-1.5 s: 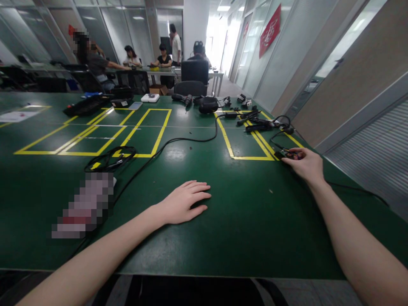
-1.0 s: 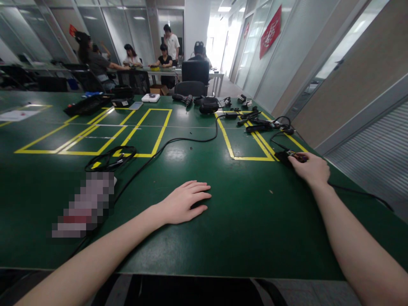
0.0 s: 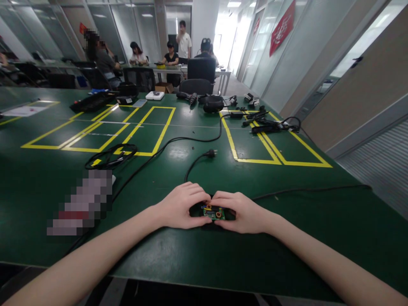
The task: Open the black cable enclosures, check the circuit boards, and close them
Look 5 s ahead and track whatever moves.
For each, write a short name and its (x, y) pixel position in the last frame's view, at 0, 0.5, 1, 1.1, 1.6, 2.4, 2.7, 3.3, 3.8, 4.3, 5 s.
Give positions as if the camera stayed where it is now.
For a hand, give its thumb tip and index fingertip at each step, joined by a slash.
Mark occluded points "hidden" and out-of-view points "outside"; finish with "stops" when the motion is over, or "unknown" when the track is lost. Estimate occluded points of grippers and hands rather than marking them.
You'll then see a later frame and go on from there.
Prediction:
black power cable with inline circuit board: (214, 212) (214, 204) (213, 203) (212, 203) (211, 193) (212, 187) (212, 196) (213, 203) (212, 200) stops
black plastic enclosure base: (213, 224) (216, 223) (212, 218) (212, 218) (211, 206) (212, 204) (212, 204) (213, 208) (212, 204) stops
black plastic enclosure lid: (209, 198) (210, 187) (209, 187) (209, 187) (210, 181) stops
left hand: (211, 219)/(210, 205) (211, 220)/(215, 195) (208, 207)/(209, 201) (208, 206)/(209, 201) (196, 192)/(208, 190) (196, 186)/(207, 178) (196, 193)/(201, 194) (197, 201)/(203, 203) (196, 199)/(201, 201) stops
right hand: (216, 219)/(207, 209) (214, 211)/(207, 200) (213, 218)/(209, 196) (214, 214)/(211, 199) (215, 198)/(213, 190) (228, 190)/(224, 189) (228, 196)/(222, 194) (228, 203)/(224, 203) (226, 200)/(223, 199) (226, 201)/(223, 200) (222, 208)/(226, 205)

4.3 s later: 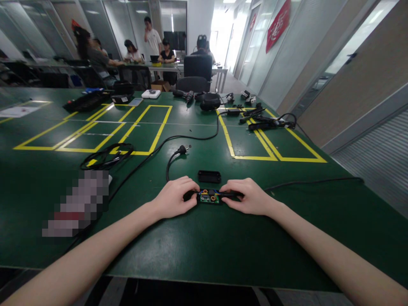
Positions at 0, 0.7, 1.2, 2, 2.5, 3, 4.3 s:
left hand: (194, 195)/(198, 196) (193, 196)/(197, 197) (194, 196)/(195, 201) (194, 195)/(198, 196) (200, 204)/(209, 188) (202, 204)/(209, 195) (203, 204)/(208, 197)
right hand: (223, 198)/(220, 197) (220, 205)/(223, 202) (219, 204)/(222, 202) (218, 184)/(213, 178) (220, 187)/(216, 188) (218, 187)/(211, 180) (220, 188)/(214, 180)

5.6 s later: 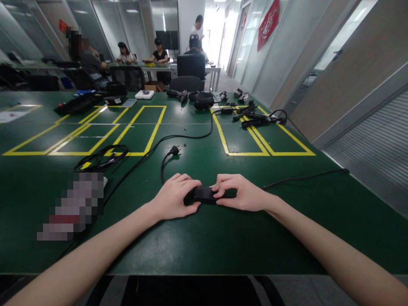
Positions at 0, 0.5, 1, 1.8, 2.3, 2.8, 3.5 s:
black plastic enclosure base: (205, 201) (205, 201) (205, 197) (206, 198) (202, 196) (204, 192) (205, 198)
left hand: (197, 202)/(200, 190) (196, 202)/(198, 196) (202, 199)/(203, 189) (207, 201)/(199, 196) (205, 198)/(203, 193) (202, 197)/(199, 187) (203, 193)/(192, 196)
right hand: (216, 203)/(218, 203) (217, 203)/(218, 203) (215, 198)/(214, 194) (207, 199)/(206, 194) (212, 195)/(205, 197) (208, 197)/(201, 186) (207, 202)/(194, 186)

